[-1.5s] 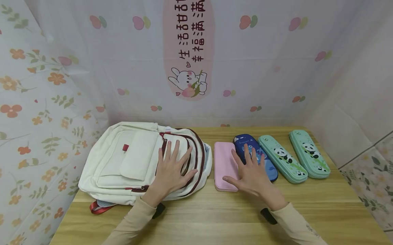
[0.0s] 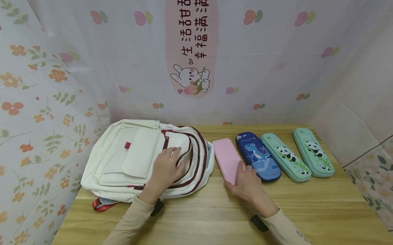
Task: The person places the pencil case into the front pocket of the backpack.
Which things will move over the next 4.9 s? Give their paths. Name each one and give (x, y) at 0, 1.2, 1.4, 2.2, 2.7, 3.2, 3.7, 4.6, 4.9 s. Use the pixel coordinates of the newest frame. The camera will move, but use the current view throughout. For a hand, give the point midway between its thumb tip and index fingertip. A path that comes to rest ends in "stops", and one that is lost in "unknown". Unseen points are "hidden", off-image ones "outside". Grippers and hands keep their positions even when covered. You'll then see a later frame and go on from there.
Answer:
pink pencil case: (228, 159) (229, 154) (225, 154) (197, 155) (181, 159) (175, 162) (170, 163) (170, 167) (171, 167)
left hand: (183, 155) (174, 149) (170, 148) (157, 145) (154, 144) (149, 144) (146, 144) (148, 145) (149, 146)
right hand: (237, 174) (242, 168) (239, 167) (212, 165) (197, 166) (186, 164) (178, 164) (181, 169) (192, 162)

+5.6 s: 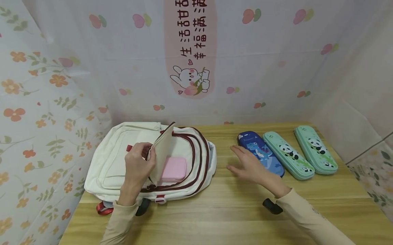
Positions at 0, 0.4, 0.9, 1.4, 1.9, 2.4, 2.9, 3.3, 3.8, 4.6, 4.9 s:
blue dinosaur pencil case: (261, 153) (261, 153) (257, 154) (257, 154) (258, 154) (257, 152) (243, 146) (226, 147) (207, 148) (187, 146) (183, 145)
right hand: (231, 157) (252, 157) (267, 164) (271, 167) (273, 168) (271, 164) (260, 158) (244, 158) (225, 156) (204, 147) (199, 143)

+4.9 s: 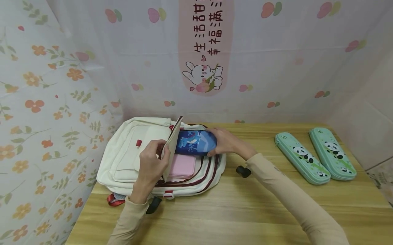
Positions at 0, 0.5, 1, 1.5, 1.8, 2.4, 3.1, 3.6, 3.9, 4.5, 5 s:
blue dinosaur pencil case: (193, 142) (191, 141) (188, 141) (185, 142) (185, 142) (190, 143) stops
left hand: (168, 145) (171, 145) (174, 145) (173, 144) (172, 145) (176, 147) (179, 149) (180, 149) (180, 150) (179, 149) (176, 149)
right hand: (209, 141) (202, 141) (195, 141) (191, 142) (190, 142) (203, 139) (224, 134) (248, 136) (264, 140) (292, 151) (314, 168)

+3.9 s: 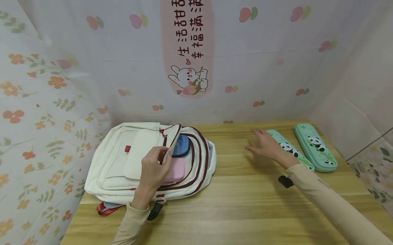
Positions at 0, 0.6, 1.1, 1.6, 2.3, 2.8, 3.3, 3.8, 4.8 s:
mint green panda pencil case: (289, 149) (289, 149) (287, 151) (287, 153) (278, 148) (260, 146) (241, 148) (220, 159) (193, 161)
right hand: (251, 138) (278, 147) (299, 162) (304, 167) (296, 162) (279, 158) (261, 159) (243, 167) (218, 162)

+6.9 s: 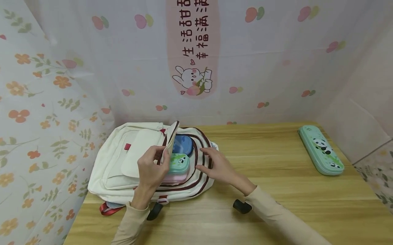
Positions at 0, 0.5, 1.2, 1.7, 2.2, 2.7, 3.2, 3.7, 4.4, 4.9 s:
mint green panda pencil case: (321, 150) (321, 150) (321, 150) (321, 150) (321, 149) (318, 144) (282, 142) (242, 144) (207, 147) (202, 145)
left hand: (167, 150) (168, 150) (168, 150) (168, 150) (169, 151) (169, 151) (170, 151) (170, 151) (172, 150) (178, 144)
right hand: (201, 158) (234, 147) (297, 147) (323, 157) (334, 165) (333, 162) (300, 157) (263, 154) (228, 153) (223, 148)

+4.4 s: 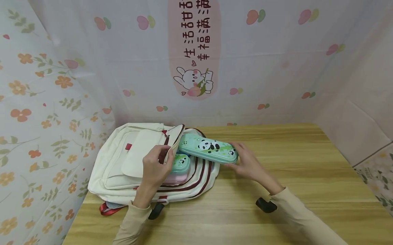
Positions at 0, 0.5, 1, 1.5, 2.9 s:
mint green panda pencil case: (208, 148) (203, 146) (199, 143) (194, 143) (187, 144)
left hand: (173, 150) (179, 145) (177, 142) (179, 141) (183, 144)
right hand: (229, 154) (223, 149) (220, 145) (211, 144) (190, 145)

